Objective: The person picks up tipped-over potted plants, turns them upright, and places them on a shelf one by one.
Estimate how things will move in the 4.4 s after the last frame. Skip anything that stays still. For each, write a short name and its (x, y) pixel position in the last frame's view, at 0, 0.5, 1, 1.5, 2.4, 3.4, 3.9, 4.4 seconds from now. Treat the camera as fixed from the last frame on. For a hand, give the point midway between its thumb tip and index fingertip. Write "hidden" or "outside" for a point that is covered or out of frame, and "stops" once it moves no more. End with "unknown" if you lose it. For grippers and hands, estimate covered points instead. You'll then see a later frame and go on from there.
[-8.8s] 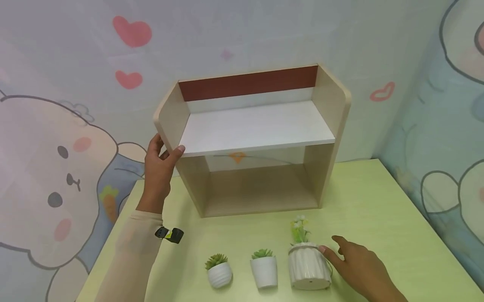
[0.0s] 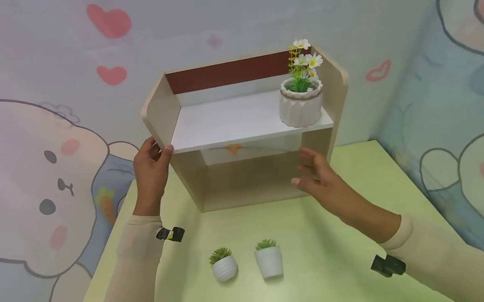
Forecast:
green succulent in a tapered white pot: (268, 258) (268, 258) (268, 258) (270, 258) (269, 259) (277, 254) (279, 257) (278, 258)
right hand: (292, 164) (277, 207) (279, 226) (270, 241) (264, 250) (273, 247) (275, 249) (270, 254)

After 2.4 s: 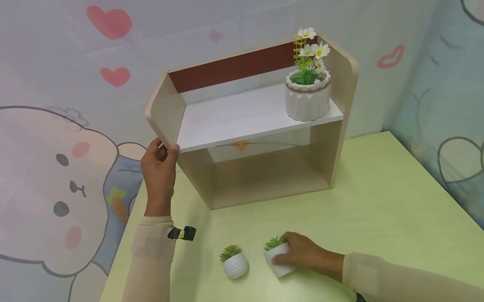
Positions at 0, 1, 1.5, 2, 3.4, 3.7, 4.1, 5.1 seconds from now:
green succulent in a tapered white pot: (279, 256) (287, 251) (289, 254) (288, 255) (266, 151) (257, 125) (254, 116) (251, 112)
right hand: (273, 247) (283, 244) (284, 246) (279, 251) (262, 150) (254, 125) (251, 116) (261, 111)

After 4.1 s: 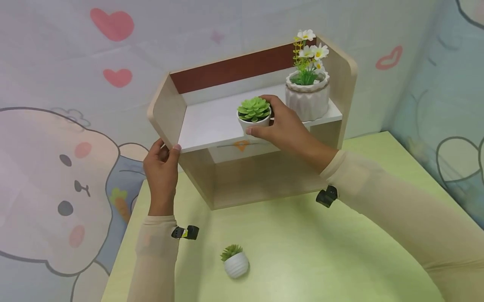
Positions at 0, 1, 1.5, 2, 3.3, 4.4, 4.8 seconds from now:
brownish succulent in a round ribbed pot: (235, 261) (235, 261) (235, 261) (235, 261) (236, 260) (265, 246) (275, 246)
right hand: (252, 116) (261, 112) (268, 146) (260, 188) (239, 256) (264, 243) (272, 243)

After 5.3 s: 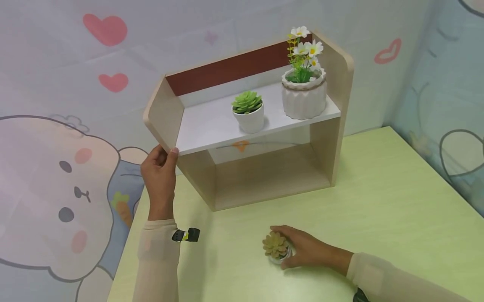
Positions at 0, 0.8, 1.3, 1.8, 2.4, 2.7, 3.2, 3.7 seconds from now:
brownish succulent in a round ribbed pot: (278, 247) (271, 241) (252, 212) (230, 179) (208, 147) (195, 131) (188, 123) (193, 123)
right hand: (272, 240) (265, 236) (248, 211) (230, 180) (210, 150) (198, 137) (191, 127) (195, 126)

